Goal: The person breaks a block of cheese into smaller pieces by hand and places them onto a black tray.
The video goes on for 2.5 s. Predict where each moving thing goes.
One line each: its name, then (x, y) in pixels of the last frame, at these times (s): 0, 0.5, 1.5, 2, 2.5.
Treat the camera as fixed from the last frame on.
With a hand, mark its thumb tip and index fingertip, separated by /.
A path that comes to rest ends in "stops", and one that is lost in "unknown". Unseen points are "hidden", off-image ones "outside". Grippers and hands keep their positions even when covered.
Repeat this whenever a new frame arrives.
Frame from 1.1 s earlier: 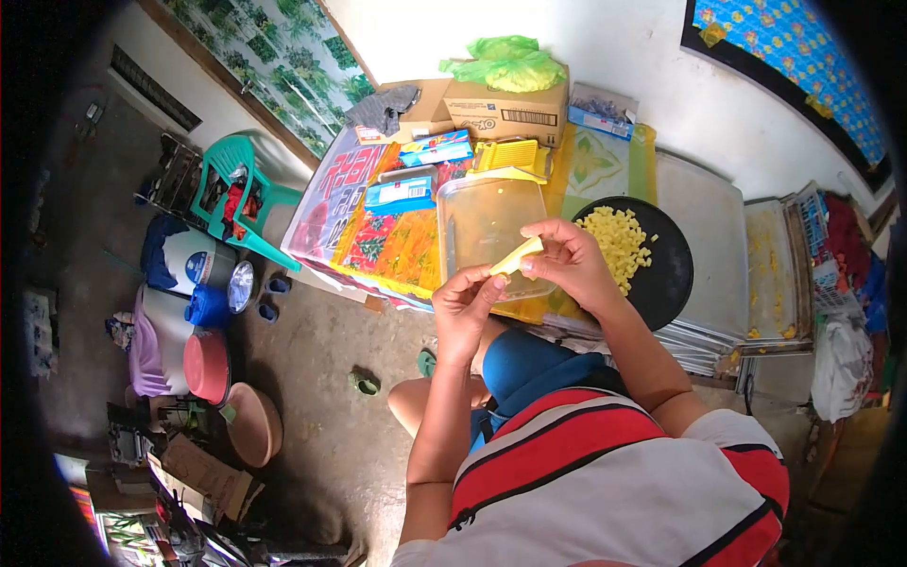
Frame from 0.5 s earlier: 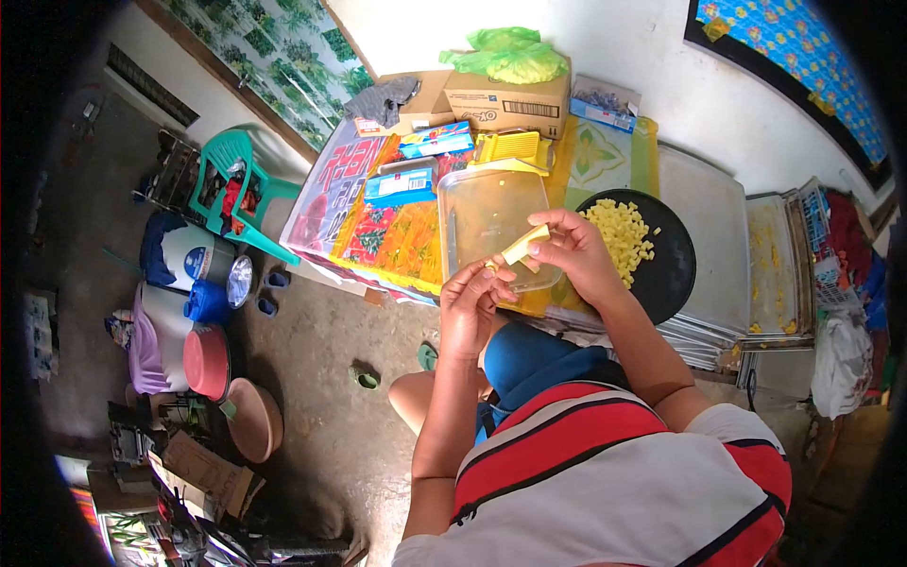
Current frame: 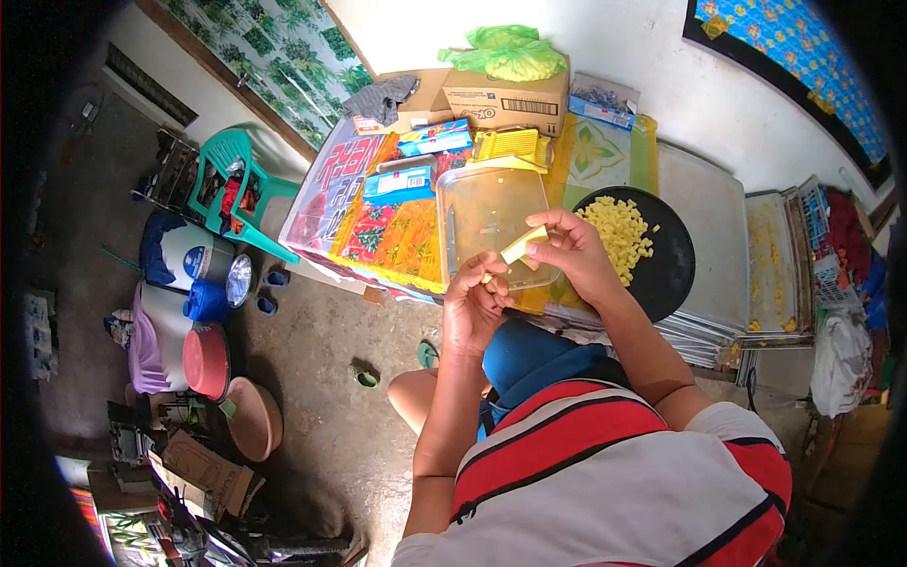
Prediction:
yellow cheese strip: (523, 244) (523, 250) (533, 250) (535, 254) (620, 237)
left hand: (477, 267)/(491, 256) (500, 266)/(508, 272) (511, 263)/(517, 261) (512, 268)/(522, 269) (592, 271)/(585, 270)
right hand: (533, 249)/(529, 225) (531, 257)/(525, 231) (537, 260)/(531, 236) (539, 262)/(531, 239) (621, 243)/(621, 227)

